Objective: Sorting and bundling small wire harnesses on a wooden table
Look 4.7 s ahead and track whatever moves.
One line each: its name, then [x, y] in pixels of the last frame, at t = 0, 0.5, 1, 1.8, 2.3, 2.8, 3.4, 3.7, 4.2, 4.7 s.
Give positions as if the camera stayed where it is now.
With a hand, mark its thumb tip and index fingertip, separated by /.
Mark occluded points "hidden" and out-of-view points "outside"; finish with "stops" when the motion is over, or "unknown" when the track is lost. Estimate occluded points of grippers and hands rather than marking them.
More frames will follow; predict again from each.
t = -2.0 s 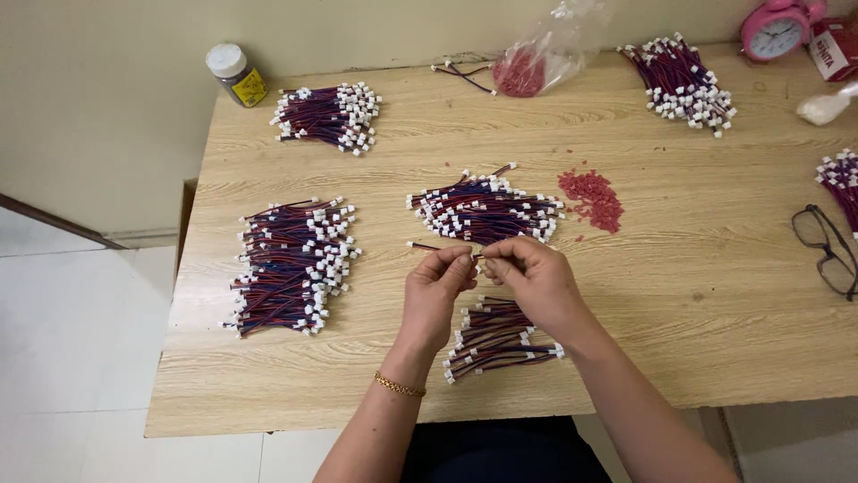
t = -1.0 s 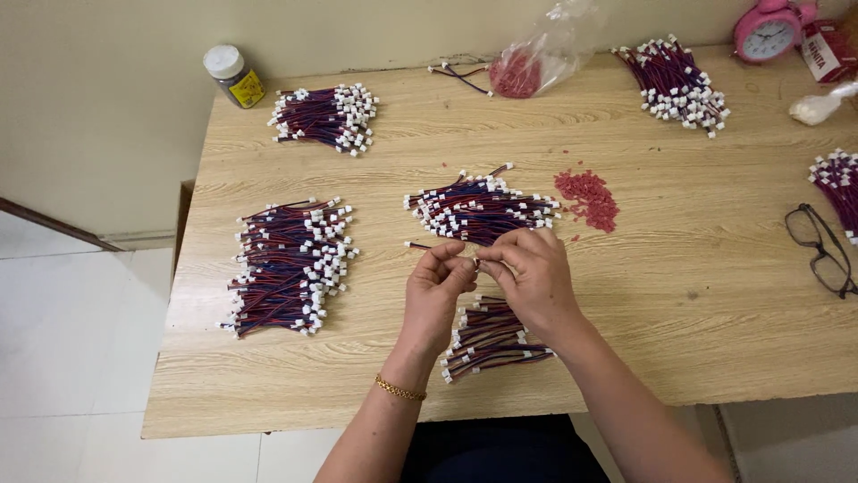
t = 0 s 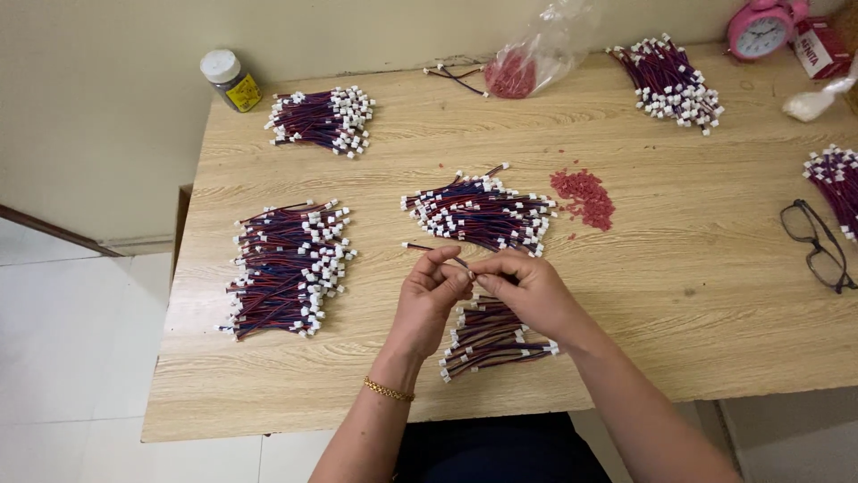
red and blue wire harness with white connectors: [493, 275] [494, 271] [508, 294] stops
red and blue wire harness with white connectors: [428, 248] [428, 248] [441, 253] [444, 246] [478, 256] [481, 269] [492, 277] [492, 279] [499, 282] [515, 287]
left hand: [467, 274]/[458, 250] [456, 272]/[453, 246] [409, 255]/[410, 248] [417, 258]/[421, 254] [460, 264]/[467, 252] [468, 270]/[460, 250] [470, 278]/[462, 253] [469, 277]/[461, 253] [479, 284]/[471, 254] [445, 253]/[444, 239]
right hand: [479, 279]/[469, 269] [481, 275]/[473, 267] [555, 258]/[553, 249] [576, 233]/[580, 231] [481, 275]/[477, 258] [481, 268]/[475, 266] [479, 278]/[475, 270] [476, 281]/[475, 273] [488, 291]/[483, 279] [491, 290]/[479, 283]

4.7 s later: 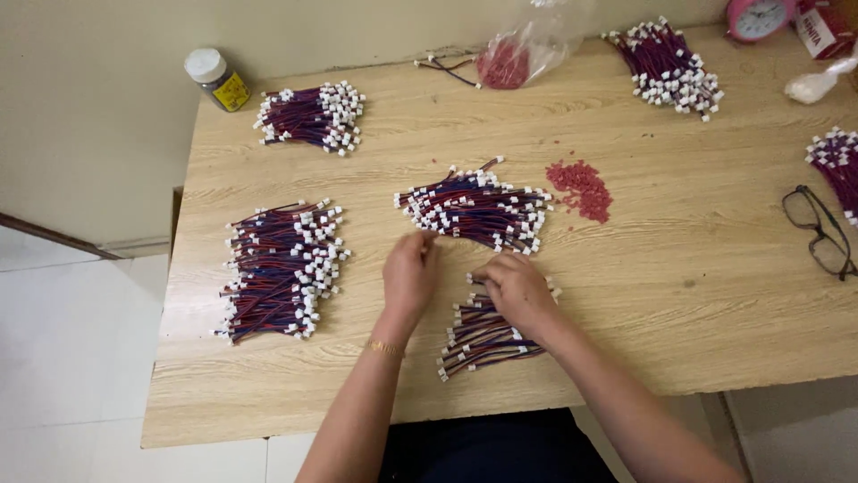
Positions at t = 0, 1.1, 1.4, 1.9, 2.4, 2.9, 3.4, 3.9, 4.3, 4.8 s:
red and blue wire harness with white connectors: hidden [462, 231] [469, 237] [479, 254] [469, 257] [477, 264] [482, 266] [489, 278] [493, 272] [481, 297]
left hand: [439, 250]/[437, 236] [447, 238]/[438, 226] [441, 245]/[440, 236] [447, 251]/[449, 245] [453, 257]/[454, 247] [461, 262]/[452, 242] [462, 265]/[452, 240] [469, 281]/[460, 245] [474, 277]/[471, 246] [436, 244]/[436, 230]
right hand: [486, 286]/[474, 280] [570, 228]/[574, 228] [571, 229]/[575, 228] [544, 235]/[542, 227] [477, 259]/[472, 251] [469, 261]/[466, 259] [468, 268]/[466, 259] [480, 284]/[475, 276] [481, 279]/[475, 271] [484, 294]/[475, 293]

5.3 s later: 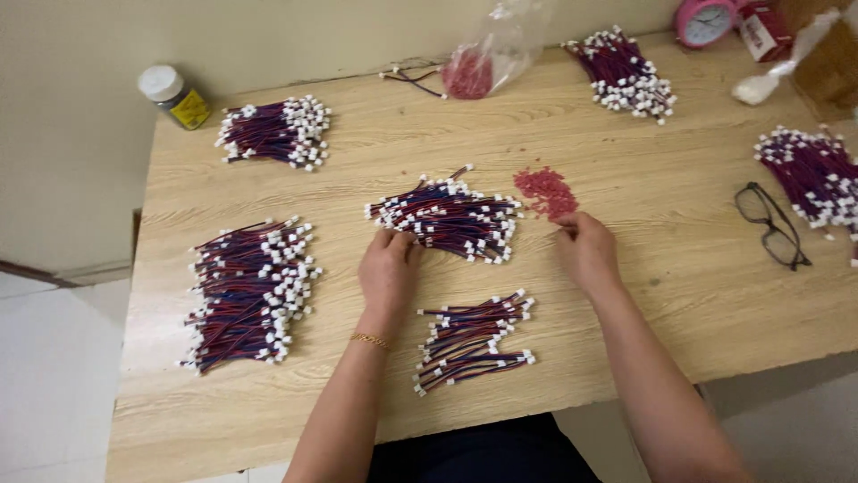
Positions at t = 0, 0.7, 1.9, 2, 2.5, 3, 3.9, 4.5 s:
red and blue wire harness with white connectors: hidden [439, 245] [432, 253] [436, 252] [433, 247] [440, 248] [420, 247] [437, 251]
left hand: [419, 248]/[414, 240] [412, 255]/[411, 245] [404, 261]/[403, 255] [407, 260]/[406, 251] [402, 253]/[403, 247] [408, 251]/[412, 244] [386, 243]/[375, 229] [408, 256]/[408, 243]
right hand: [560, 235]/[558, 223] [544, 234]/[545, 226] [530, 246]/[532, 237] [528, 247]/[530, 241] [530, 237]/[531, 236] [477, 253]/[475, 242] [488, 251]/[490, 237] [477, 267]/[478, 254]

